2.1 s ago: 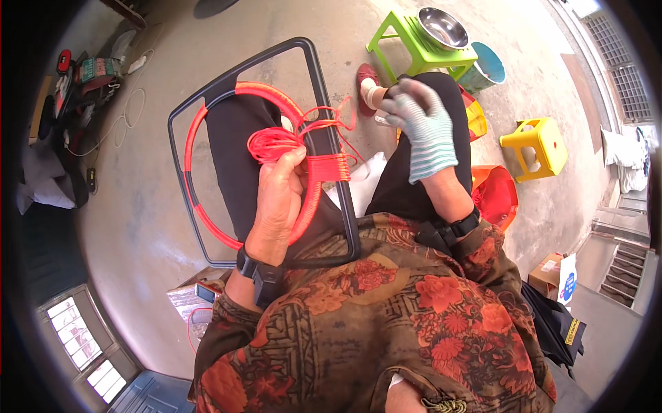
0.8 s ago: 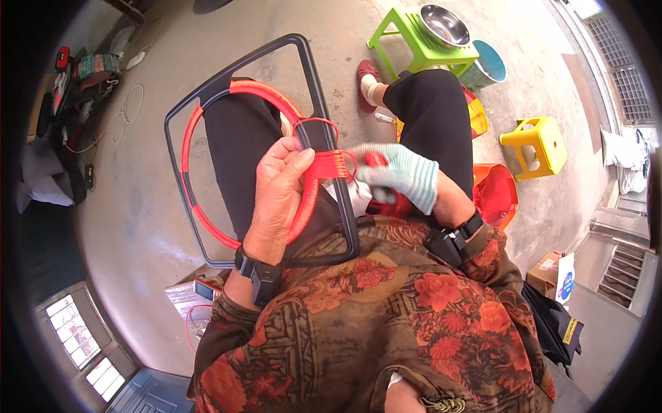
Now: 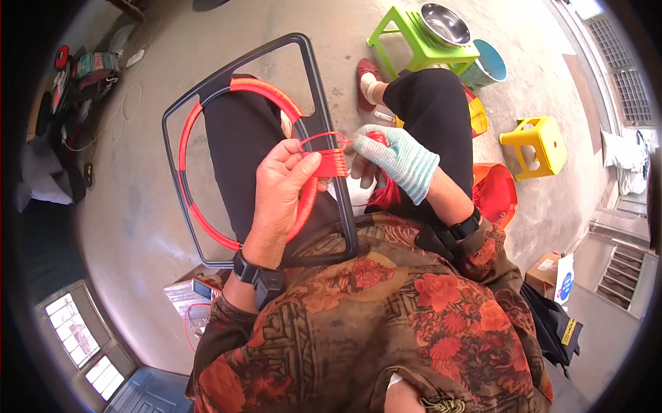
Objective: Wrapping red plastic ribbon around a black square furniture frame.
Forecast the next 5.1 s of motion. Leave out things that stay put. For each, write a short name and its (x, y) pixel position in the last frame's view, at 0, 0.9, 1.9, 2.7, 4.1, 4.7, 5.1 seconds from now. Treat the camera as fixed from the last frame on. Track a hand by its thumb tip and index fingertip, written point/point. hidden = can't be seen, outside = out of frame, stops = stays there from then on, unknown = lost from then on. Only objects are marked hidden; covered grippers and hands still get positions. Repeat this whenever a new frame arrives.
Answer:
bundle of red plastic ribbon: (384, 173) (350, 205) (399, 146) (389, 153) (277, 132) (374, 162) (361, 158)
left hand: (312, 151)/(310, 148) (303, 141)/(310, 138) (287, 143)/(291, 139) (298, 139)/(305, 145) (296, 142)/(305, 130) (302, 143)/(305, 133) (314, 148)/(308, 143)
right hand: (367, 139)/(363, 147) (356, 210)/(343, 181) (418, 134)/(420, 125) (392, 104)/(380, 121) (346, 138)/(342, 127) (351, 153)/(354, 153) (342, 149)/(348, 159)

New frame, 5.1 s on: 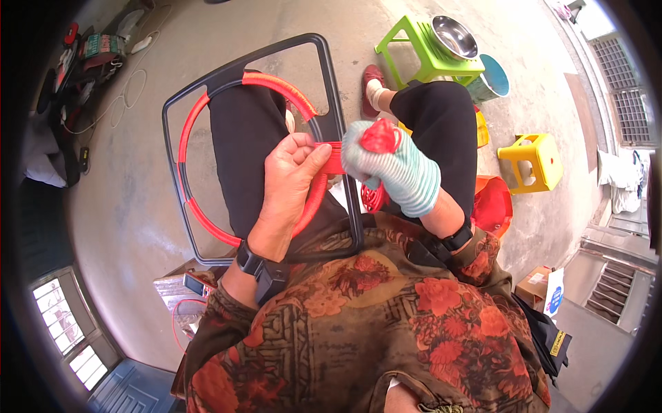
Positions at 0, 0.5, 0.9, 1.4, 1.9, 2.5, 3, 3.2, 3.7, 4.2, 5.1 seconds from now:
black square frame with red-wrapped ring: (258, 154) (264, 150) (260, 154) (258, 154) (251, 161) (254, 158) (257, 158) (259, 160) (258, 167) (231, 175) (219, 180)
bundle of red plastic ribbon: (376, 160) (524, 158) (355, 196) (299, 137) (496, 123) (386, 165) (391, 146) (382, 156) (381, 170) (384, 148) (342, 167)
left hand: (325, 149)/(319, 142) (314, 138)/(320, 147) (313, 142)/(321, 139) (300, 145)/(288, 128) (297, 134)/(302, 132) (300, 133)/(308, 133) (315, 140)/(321, 148) (316, 141)/(320, 150) (321, 154)/(324, 163) (281, 141)/(296, 152) (255, 156)/(257, 160)
right hand: (359, 150)/(363, 160) (544, 137)/(529, 127) (367, 196)/(355, 176) (326, 145)/(322, 106) (510, 114)/(500, 111) (365, 138)/(357, 145) (366, 116)/(371, 131) (347, 138)/(355, 150) (349, 153)/(355, 162) (381, 95)/(368, 109) (310, 155)/(304, 170)

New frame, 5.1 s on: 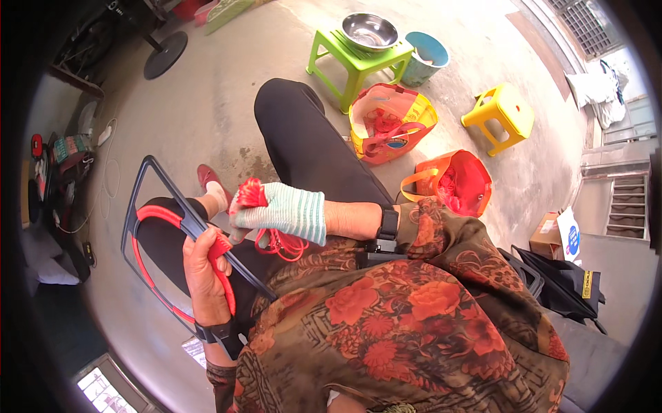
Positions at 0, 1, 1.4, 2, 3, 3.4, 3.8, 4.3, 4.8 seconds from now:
black square frame with red-wrapped ring: (188, 256) (202, 260) (201, 254) (203, 255) (200, 255) (203, 253) (200, 253) (204, 251) (209, 247)
bundle of red plastic ribbon: (267, 219) (451, 114) (343, 155) (203, 197) (434, 108) (293, 199) (288, 189) (443, 98) (297, 197)
left hand: (208, 228)/(212, 230) (220, 214)/(230, 218) (225, 208)/(237, 213) (213, 215)/(210, 203) (222, 215)/(225, 203) (231, 217)/(232, 206) (225, 215)/(230, 214) (221, 210)/(232, 211) (239, 205)/(238, 195)
right hand: (234, 222)/(240, 231) (462, 88)/(444, 87) (324, 150)/(320, 136) (226, 192)/(203, 185) (442, 71)/(418, 74) (264, 185)/(261, 187) (259, 193)/(276, 202) (437, 67)/(425, 63) (258, 188)/(243, 166)

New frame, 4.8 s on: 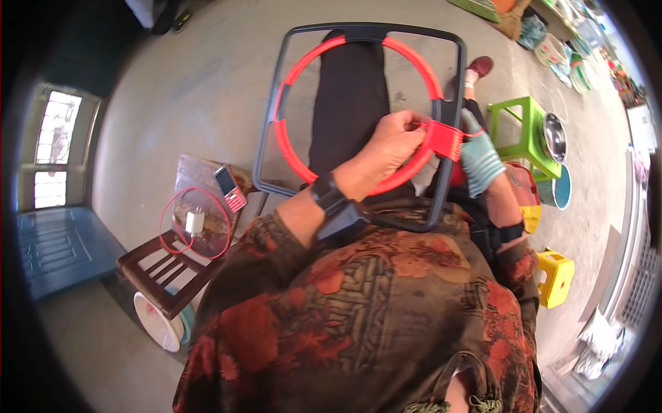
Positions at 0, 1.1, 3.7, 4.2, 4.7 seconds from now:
bundle of red plastic ribbon: (456, 172) (550, 203) (519, 122) (492, 155) (493, 152)
left hand: (429, 128)/(431, 121) (417, 111)/(420, 116) (410, 109)/(417, 108) (419, 111)/(427, 111) (426, 113)/(424, 117)
right hand: (444, 135)/(448, 112) (561, 201)/(555, 190) (547, 141)/(542, 136) (496, 132)/(488, 127) (479, 141)/(476, 151)

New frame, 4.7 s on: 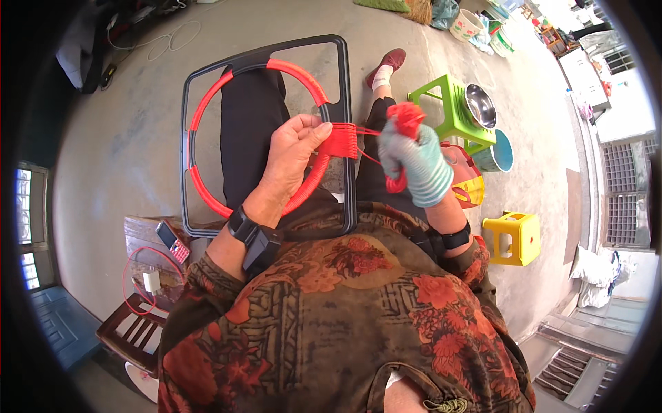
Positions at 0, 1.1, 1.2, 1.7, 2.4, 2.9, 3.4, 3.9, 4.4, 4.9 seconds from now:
bundle of red plastic ribbon: (401, 142) (308, 126) (299, 121) (413, 143) (451, 169) (415, 137) (427, 151) (363, 89) (326, 91) (468, 113)
left hand: (326, 123)/(326, 127) (311, 125)/(314, 118) (302, 115)/(300, 106) (315, 119)/(321, 124) (313, 120)/(323, 124) (297, 111)/(309, 106) (341, 132)/(345, 136) (312, 111)/(327, 118) (308, 121)/(312, 113) (309, 118)/(316, 113)
right hand: (383, 136)/(383, 147) (348, 123)/(366, 84) (341, 118)/(355, 78) (414, 142)/(415, 139) (464, 141)/(452, 131) (436, 111)/(429, 124) (436, 121)/(433, 137) (384, 99)/(382, 86) (353, 121)/(348, 115) (490, 119)/(479, 111)

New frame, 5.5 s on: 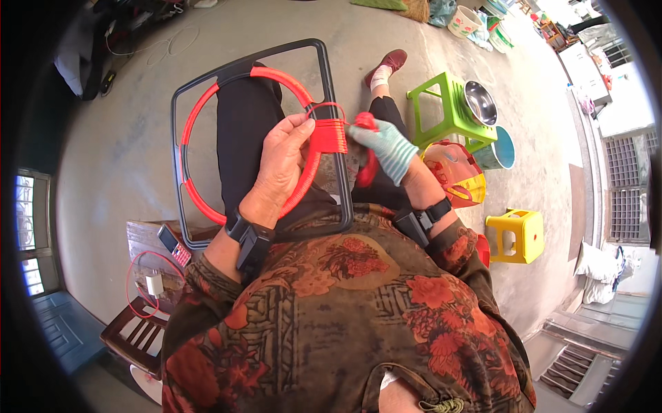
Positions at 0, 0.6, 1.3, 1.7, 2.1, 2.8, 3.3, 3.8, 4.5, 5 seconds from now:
bundle of red plastic ribbon: (367, 150) (391, 144) (358, 153) (312, 121) (392, 118) (373, 155) (382, 139) (370, 156) (370, 164) (372, 168)
left hand: (309, 122)/(316, 119) (312, 121)/(315, 127) (310, 129)/(316, 127) (305, 126)/(300, 113) (310, 119)/(318, 128) (312, 116)/(323, 128) (332, 130)/(337, 134) (326, 138)/(326, 135) (322, 139)/(316, 131) (318, 124)/(323, 136)
right hand: (359, 121)/(353, 128) (383, 103)/(381, 111) (363, 101)/(350, 99) (315, 131)/(304, 91) (388, 129)/(391, 108) (378, 115)/(368, 118) (407, 89)/(397, 102) (344, 125)/(351, 136) (345, 127)/(352, 139) (351, 129)/(352, 141)

